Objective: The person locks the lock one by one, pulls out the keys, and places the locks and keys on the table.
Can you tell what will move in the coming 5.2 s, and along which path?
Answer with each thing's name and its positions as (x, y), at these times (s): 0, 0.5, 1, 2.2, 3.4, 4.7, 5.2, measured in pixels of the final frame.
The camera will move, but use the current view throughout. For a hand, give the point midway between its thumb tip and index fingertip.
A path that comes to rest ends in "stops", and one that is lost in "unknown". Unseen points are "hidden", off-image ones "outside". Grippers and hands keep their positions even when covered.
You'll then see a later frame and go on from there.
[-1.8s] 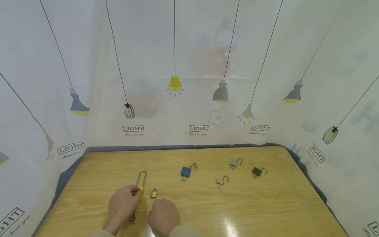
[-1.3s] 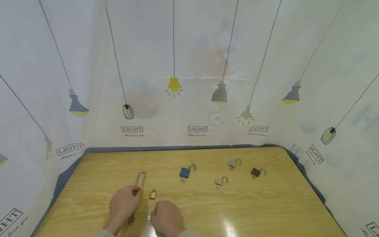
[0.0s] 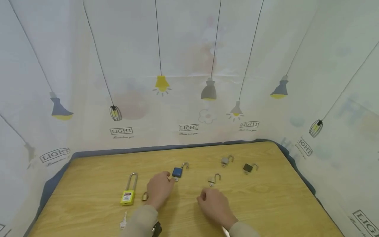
blue padlock: (178, 171) (178, 170) (179, 171) (180, 176) (188, 187) (191, 189) (190, 190)
round-headed silver key: (176, 180) hidden hidden hidden (186, 199) (190, 200) (190, 201)
left hand: (174, 174) (178, 172) (180, 174) (180, 175) (188, 184) (194, 188) (193, 189)
right hand: (199, 196) (203, 193) (204, 194) (204, 176) (195, 171) (191, 173) (191, 176)

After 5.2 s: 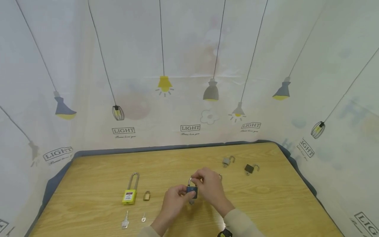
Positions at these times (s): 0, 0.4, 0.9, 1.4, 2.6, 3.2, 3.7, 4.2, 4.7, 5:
blue padlock: (192, 190) (190, 190) (191, 191) (187, 188) (186, 186) (186, 186) (184, 184) (182, 183) (173, 183) (168, 185)
round-headed silver key: (191, 201) (192, 201) (191, 202) (186, 199) (187, 196) (187, 197) (186, 195) (185, 201) (184, 203) (183, 205)
left hand: (195, 189) (194, 188) (194, 189) (189, 186) (189, 182) (188, 182) (187, 180) (184, 179) (175, 179) (169, 182)
right hand: (192, 176) (192, 178) (191, 177) (197, 180) (187, 192) (187, 192) (186, 194) (185, 198) (185, 202) (184, 204)

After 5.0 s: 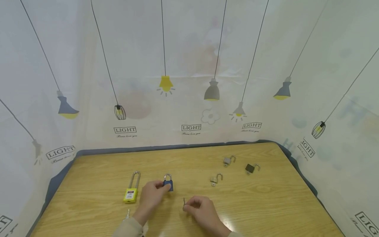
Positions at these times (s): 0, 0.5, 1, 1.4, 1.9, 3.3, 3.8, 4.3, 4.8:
round-headed silver key: (184, 203) (183, 206) (183, 207) (183, 208) (181, 210) (164, 210) stops
left hand: (170, 181) (168, 186) (168, 187) (167, 188) (167, 189) (154, 182) (155, 183) (157, 185) (161, 184)
right hand: (185, 202) (183, 204) (183, 205) (183, 205) (182, 205) (167, 206) stops

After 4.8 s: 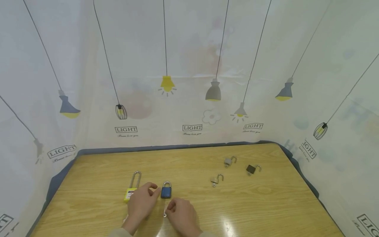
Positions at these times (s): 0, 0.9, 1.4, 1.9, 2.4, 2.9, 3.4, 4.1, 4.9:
pale brass padlock: (215, 180) (215, 180) (215, 180) (215, 180) (215, 179) (216, 179) (215, 182) (208, 183) (206, 187)
left hand: (161, 184) (188, 183) (204, 183) (211, 181) (214, 178) (213, 177) (213, 180) (207, 180) (204, 183)
right hand: (169, 207) (213, 197) (226, 190) (229, 188) (230, 187) (229, 188) (226, 189) (221, 179) (210, 175)

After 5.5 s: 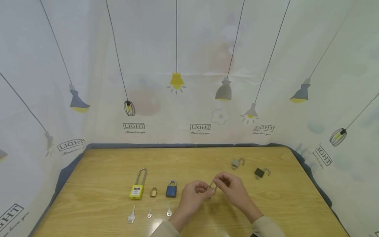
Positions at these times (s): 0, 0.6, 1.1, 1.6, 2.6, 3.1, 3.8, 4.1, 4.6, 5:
right hand: (213, 177) (209, 178) (207, 178) (207, 181) stops

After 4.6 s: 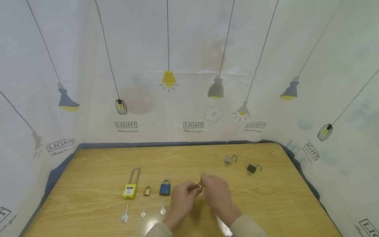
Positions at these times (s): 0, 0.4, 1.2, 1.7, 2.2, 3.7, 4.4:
right hand: (203, 182) (201, 181) (200, 180) (201, 188) (196, 190) stops

